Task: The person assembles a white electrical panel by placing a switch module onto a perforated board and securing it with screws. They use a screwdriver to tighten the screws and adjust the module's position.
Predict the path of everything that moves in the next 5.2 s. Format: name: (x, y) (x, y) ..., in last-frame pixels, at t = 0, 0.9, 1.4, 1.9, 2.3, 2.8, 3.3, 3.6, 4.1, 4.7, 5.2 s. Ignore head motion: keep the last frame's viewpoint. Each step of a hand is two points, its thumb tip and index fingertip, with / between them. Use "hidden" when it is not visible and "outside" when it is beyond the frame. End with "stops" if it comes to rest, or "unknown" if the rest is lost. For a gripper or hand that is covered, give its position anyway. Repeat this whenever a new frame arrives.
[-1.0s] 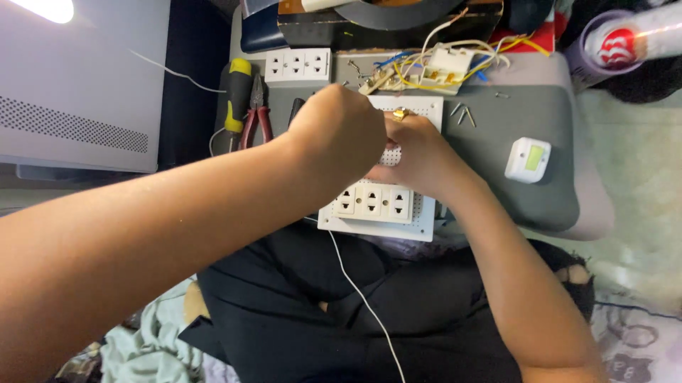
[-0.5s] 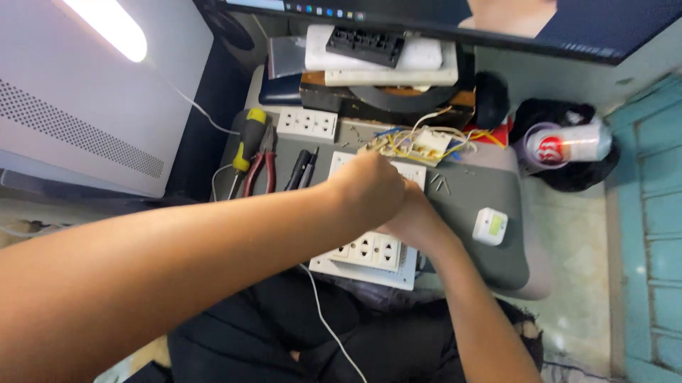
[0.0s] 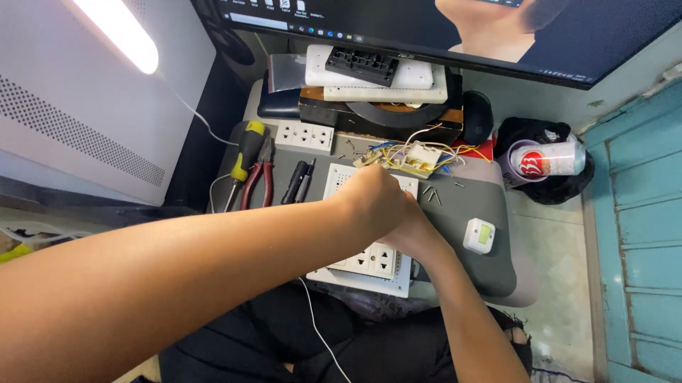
left hand: (372, 214)/(369, 215) (363, 204)/(356, 210) (371, 207)/(365, 212) (353, 204)/(349, 208) (359, 202)/(355, 207) (362, 211)/(359, 212) (323, 184)/(323, 200) (330, 188)/(326, 202) (335, 207)/(336, 207) (333, 204)/(329, 208) (324, 209)/(321, 212)
right hand: (356, 231)/(361, 218) (360, 231)/(370, 219) (357, 231)/(368, 220) (358, 230)/(370, 219) (354, 227)/(369, 217) (354, 226)/(370, 217) (352, 232)/(352, 205) (353, 232)/(351, 200) (352, 230)/(359, 210) (353, 227)/(359, 215) (352, 228)/(355, 209)

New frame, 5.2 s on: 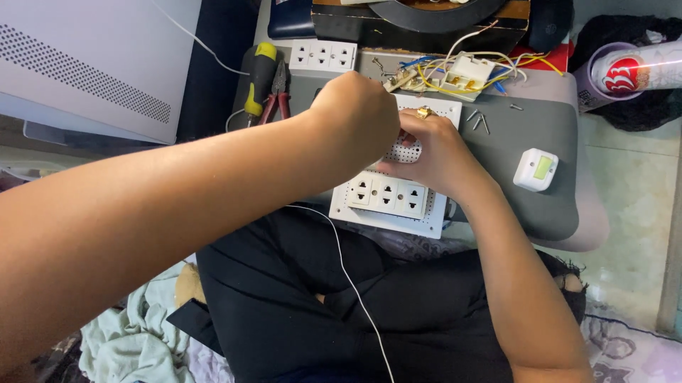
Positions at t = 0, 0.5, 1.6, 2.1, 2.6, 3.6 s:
small silver screwdriver: hidden hidden hidden (374, 65) (354, 70) (360, 79)
white switch module with green rocker: (536, 170) (536, 170) (536, 170) (536, 162) (458, 132) (427, 143)
left hand: (347, 145)/(343, 148) (355, 134)/(351, 139) (347, 121)/(343, 131) (365, 69)/(377, 64) (345, 69)/(356, 70) (353, 74)/(356, 76)
right hand: (380, 167)/(384, 144) (381, 167)/(385, 142) (395, 160)/(390, 133) (512, 190)/(543, 144) (446, 147)/(458, 120) (429, 163)/(428, 128)

